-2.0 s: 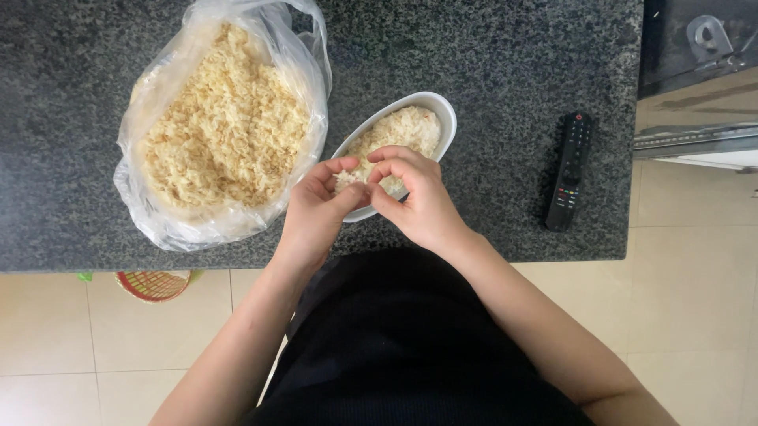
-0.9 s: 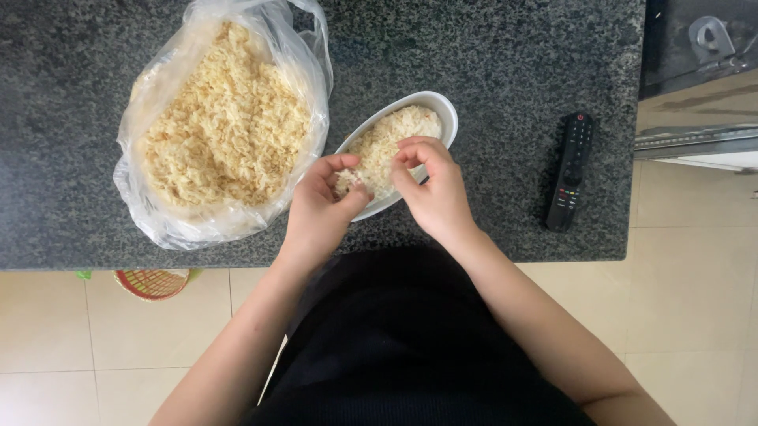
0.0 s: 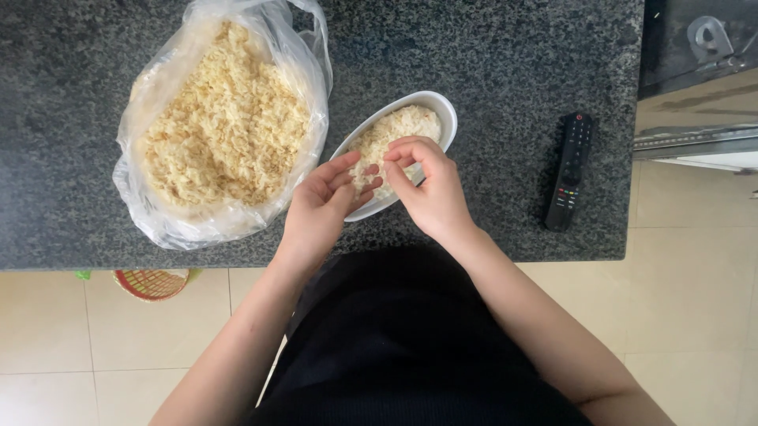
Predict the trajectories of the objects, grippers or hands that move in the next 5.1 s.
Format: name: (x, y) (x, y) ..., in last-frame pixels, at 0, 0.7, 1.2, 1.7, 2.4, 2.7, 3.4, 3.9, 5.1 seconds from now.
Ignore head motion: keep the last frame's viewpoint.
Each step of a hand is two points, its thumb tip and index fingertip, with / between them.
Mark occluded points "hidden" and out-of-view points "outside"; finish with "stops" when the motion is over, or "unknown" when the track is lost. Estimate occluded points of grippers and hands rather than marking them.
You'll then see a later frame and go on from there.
left hand: (352, 183)/(357, 156) (359, 185)/(361, 165) (352, 176)/(359, 177) (355, 175)/(365, 183) (352, 180)/(358, 161) (356, 182)/(358, 158) (360, 182)/(354, 156) stops
right hand: (387, 166)/(390, 158) (382, 169)/(387, 165) (390, 167)/(391, 161) (395, 163)/(398, 160) (372, 194)/(379, 179) (377, 181)/(388, 170) (378, 179)/(386, 174) (376, 181)/(388, 176) (377, 181)/(381, 167)

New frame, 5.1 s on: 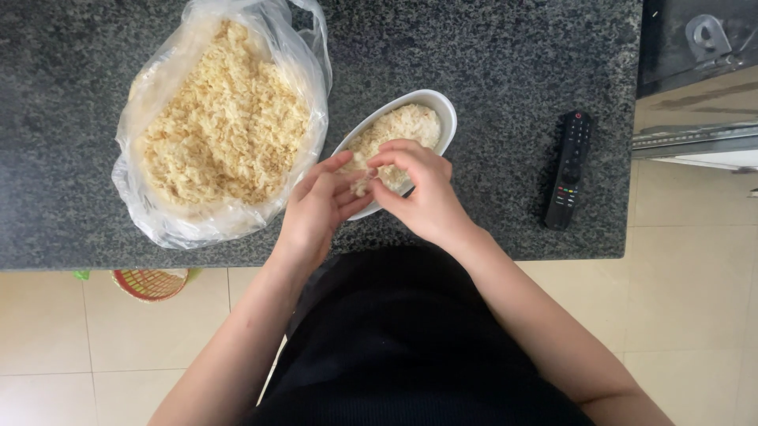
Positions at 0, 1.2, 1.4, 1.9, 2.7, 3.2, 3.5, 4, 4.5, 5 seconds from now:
small clump of pale shredded food: (361, 183) (348, 175) (350, 176) (353, 176) (359, 175) (361, 157) (373, 143) (367, 148) (370, 153) (374, 157)
left hand: (338, 175)/(348, 156) (359, 186)/(346, 155) (360, 188)/(346, 154) (361, 189)/(345, 155) (358, 191)/(350, 154) (355, 164)/(350, 142) (368, 152)/(368, 141) (365, 157)/(364, 153) (362, 162)/(362, 159) (364, 171)/(361, 165)
right hand: (374, 180)/(379, 166) (391, 169)/(398, 167) (372, 188)/(379, 179) (374, 182)/(382, 172) (382, 171)/(386, 159) (384, 150)/(385, 141) (385, 141)/(381, 137) (385, 144)/(380, 141) (400, 145)/(396, 143) (393, 155)/(388, 152)

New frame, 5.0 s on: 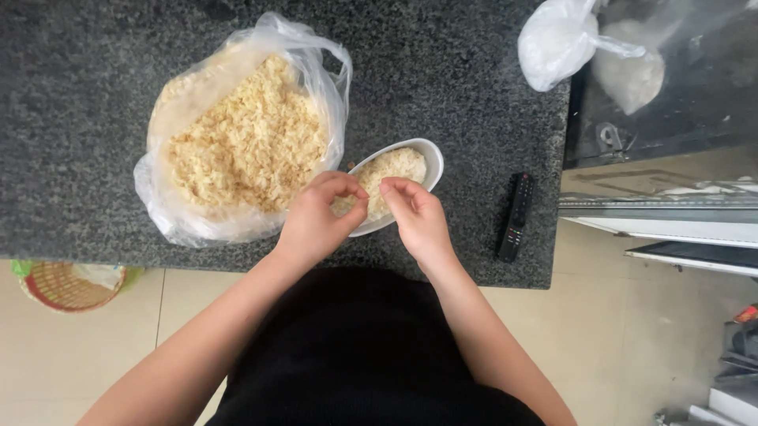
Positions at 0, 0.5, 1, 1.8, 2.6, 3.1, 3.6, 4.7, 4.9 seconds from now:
white oval dish: (387, 187) (387, 187) (387, 187) (387, 187) (387, 187) (398, 188) (421, 195) stops
small clump of pale shredded food: hidden hidden hidden hidden hidden (274, 166) (358, 189) (366, 196) (366, 198)
left hand: (363, 204)/(359, 197) (371, 206)/(366, 196) (369, 201)/(368, 195) (355, 215)/(355, 205) (281, 197)/(274, 191) (263, 167)/(266, 152) (354, 184)/(363, 167) (382, 197)/(382, 195) (383, 202)/(380, 198)
right hand: (387, 190)/(380, 186) (385, 195)/(380, 189) (418, 186)/(413, 180) (392, 205)/(391, 191) (402, 206)/(421, 185) (411, 210)/(436, 183) (404, 189)/(405, 176) (395, 205)/(399, 197) (394, 206)/(398, 197)

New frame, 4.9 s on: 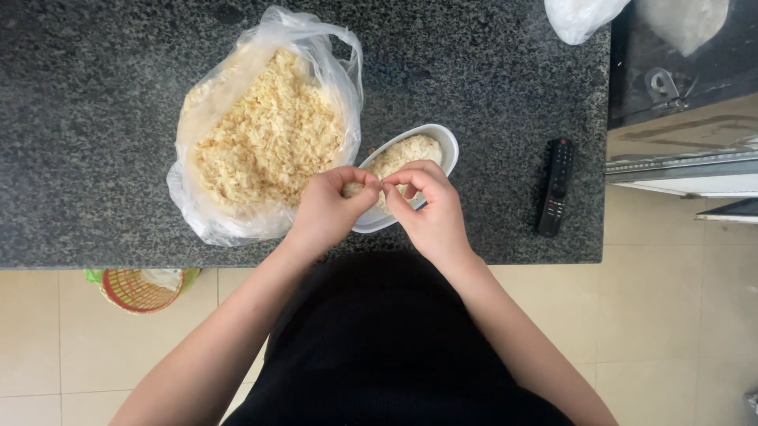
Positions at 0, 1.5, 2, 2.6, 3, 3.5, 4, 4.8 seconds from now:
left hand: (376, 191)/(374, 188) (365, 180)/(374, 172) (369, 186)/(375, 181) (376, 195)/(375, 196) (377, 196)/(373, 194) (377, 195)/(369, 189) (377, 195)/(371, 191) (366, 179)/(379, 188)

